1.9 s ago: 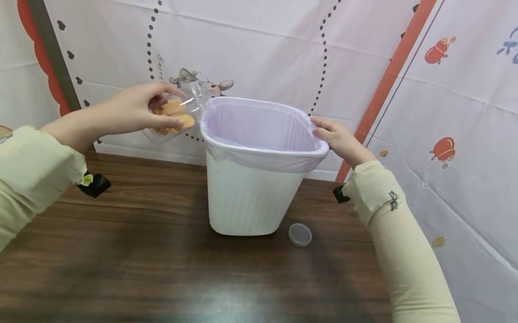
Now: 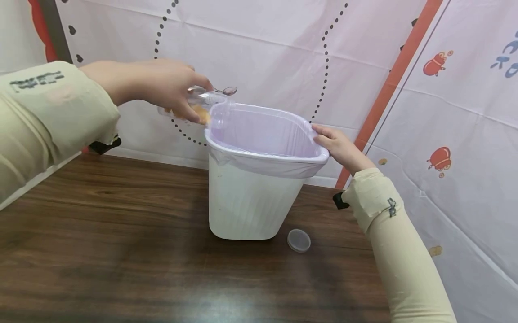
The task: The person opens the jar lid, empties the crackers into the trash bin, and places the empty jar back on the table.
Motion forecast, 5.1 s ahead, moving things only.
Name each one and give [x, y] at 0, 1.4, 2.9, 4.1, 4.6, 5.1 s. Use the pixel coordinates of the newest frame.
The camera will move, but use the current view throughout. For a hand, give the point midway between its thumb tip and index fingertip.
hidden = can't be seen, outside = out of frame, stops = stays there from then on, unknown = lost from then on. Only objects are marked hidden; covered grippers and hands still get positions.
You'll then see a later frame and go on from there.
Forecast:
clear plastic jar: [194, 108] [209, 111] [197, 107] [189, 106] [187, 109] [183, 109]
left hand: [202, 106] [212, 110] [198, 109] [190, 108] [189, 109] [185, 111]

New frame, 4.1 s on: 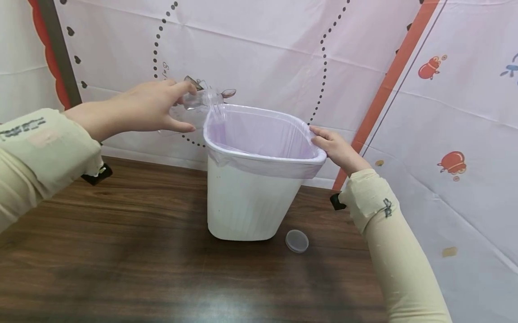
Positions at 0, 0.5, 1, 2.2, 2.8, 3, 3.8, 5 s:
clear plastic jar: [191, 109] [189, 112] [186, 112] [178, 130] [178, 140] [179, 145] [181, 158] [186, 192]
left hand: [193, 111] [191, 112] [187, 114] [181, 128] [179, 139] [177, 144] [176, 158] [181, 193]

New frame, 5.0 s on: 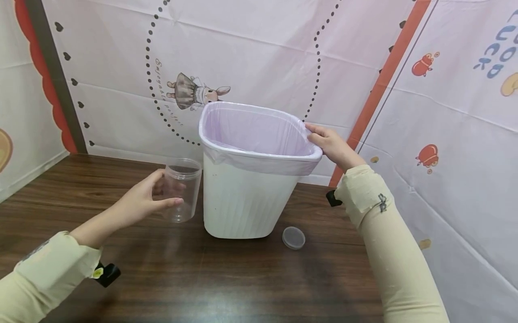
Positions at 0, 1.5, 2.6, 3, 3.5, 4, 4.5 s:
clear plastic jar: [181, 190] [189, 218] [209, 241] [218, 247] stops
left hand: [176, 192] [186, 217] [206, 238] [213, 242] [214, 246] stops

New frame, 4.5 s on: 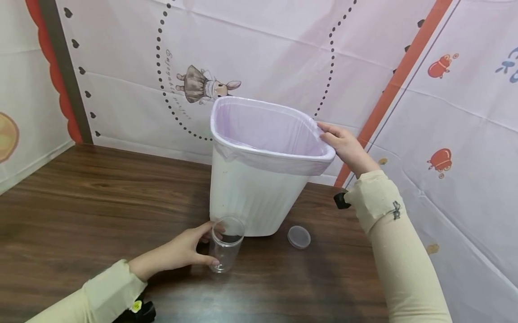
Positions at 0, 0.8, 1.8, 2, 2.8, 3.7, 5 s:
left hand: [219, 245] [195, 233] [189, 247] [189, 247] unknown
right hand: [316, 128] [315, 129] [323, 129] [326, 130] [329, 135] [329, 156] [306, 191]

